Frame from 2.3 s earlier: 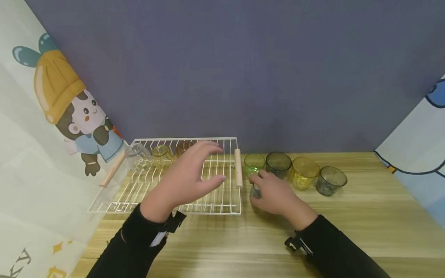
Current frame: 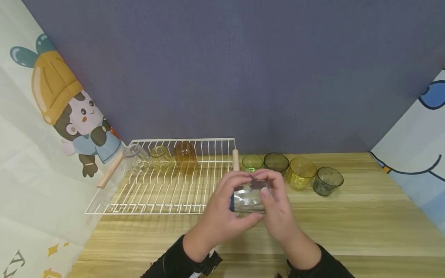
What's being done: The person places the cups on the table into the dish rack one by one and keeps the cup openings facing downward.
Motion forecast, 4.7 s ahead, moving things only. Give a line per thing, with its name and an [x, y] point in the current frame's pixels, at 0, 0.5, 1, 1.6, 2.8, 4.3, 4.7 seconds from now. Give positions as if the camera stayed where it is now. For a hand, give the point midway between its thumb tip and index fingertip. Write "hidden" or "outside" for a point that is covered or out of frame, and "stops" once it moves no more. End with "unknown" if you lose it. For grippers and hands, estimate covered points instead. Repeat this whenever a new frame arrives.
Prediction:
pale blue glass cup: [250, 196] [250, 197] [243, 189] [230, 154] [215, 154] stops
left hand: [260, 199] [261, 199] [251, 190] [237, 155] [223, 150] [226, 156] [226, 136]
right hand: [263, 185] [263, 185] [271, 184] [260, 193] [257, 212] [260, 211] [263, 202]

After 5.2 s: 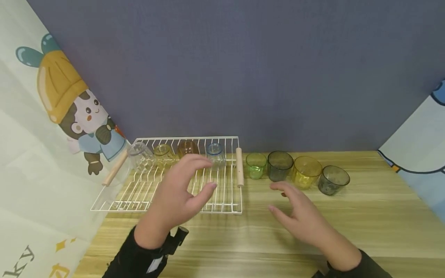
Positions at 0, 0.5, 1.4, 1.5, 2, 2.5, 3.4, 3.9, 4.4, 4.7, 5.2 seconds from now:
small smoky gray glass cup: [333, 180] [333, 180] [333, 180] [333, 180] [328, 180] [326, 181] [347, 177] [340, 176] [291, 176] [276, 186] [264, 194]
left hand: [214, 176] [208, 193] [210, 214] [210, 215] [210, 215] [211, 214] [211, 214] [210, 214] [210, 214] [210, 215] [213, 210]
right hand: [273, 197] [311, 181] [330, 176] [329, 177] [325, 177] [323, 176] [345, 171] [340, 170] [293, 173] [278, 182] [265, 192]

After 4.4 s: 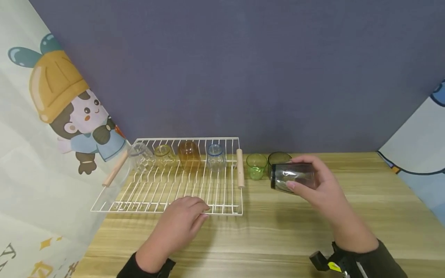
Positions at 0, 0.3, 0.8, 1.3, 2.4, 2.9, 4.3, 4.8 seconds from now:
small smoky gray glass cup: [293, 177] [278, 187] [266, 195] [264, 196] [257, 199] [226, 184] [132, 190] [133, 190]
left hand: [210, 215] [211, 215] [214, 211] [237, 196] [263, 199] [232, 184] [136, 189] [135, 193]
right hand: [294, 174] [279, 183] [266, 193] [266, 190] [271, 186] [263, 188] [250, 199] [249, 198]

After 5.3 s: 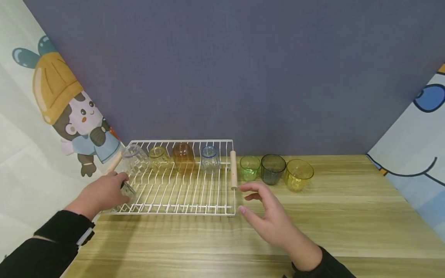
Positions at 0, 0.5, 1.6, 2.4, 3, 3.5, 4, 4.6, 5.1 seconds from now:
large yellow glass cup: [298, 175] [298, 175] [298, 175] [294, 175] [293, 175] [297, 178] [298, 183] [286, 183] [268, 186]
left hand: [129, 193] [129, 185] [178, 196] [183, 199] [189, 205] [196, 209] [196, 209] [203, 204] [222, 195]
right hand: [242, 199] [263, 188] [300, 173] [292, 170] [288, 174] [293, 175] [297, 176] [296, 178] [278, 178]

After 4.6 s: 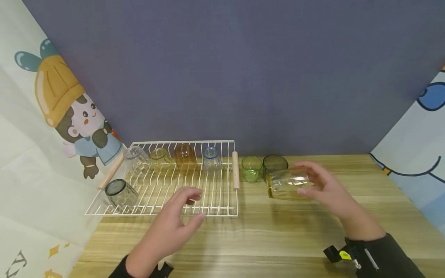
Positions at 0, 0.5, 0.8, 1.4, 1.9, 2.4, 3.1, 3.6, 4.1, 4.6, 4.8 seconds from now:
large yellow glass cup: [289, 183] [271, 187] [260, 193] [244, 200] [240, 201] [240, 203] [183, 177] [160, 183] [156, 187] [153, 191] [154, 191]
left hand: [205, 205] [224, 196] [236, 197] [248, 204] [246, 204] [243, 206] [187, 176] [164, 183] [159, 192] stops
right hand: [300, 178] [281, 178] [272, 186] [255, 196] [250, 196] [248, 198] [249, 196] [249, 198] [251, 196] [254, 190] [263, 178]

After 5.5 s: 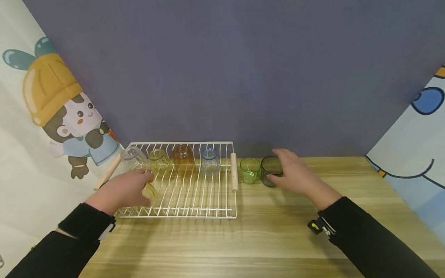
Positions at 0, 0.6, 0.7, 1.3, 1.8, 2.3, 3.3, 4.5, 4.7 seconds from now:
large dark gray glass cup: [271, 171] [269, 171] [269, 171] [268, 172] [269, 172] [268, 172] [275, 172] [272, 182] [261, 188]
left hand: [153, 193] [157, 194] [157, 194] [159, 191] [160, 181] [172, 183] [190, 189] [200, 183] [211, 187]
right hand: [273, 163] [267, 166] [266, 167] [264, 168] [265, 168] [264, 169] [272, 169] [278, 179] [265, 185]

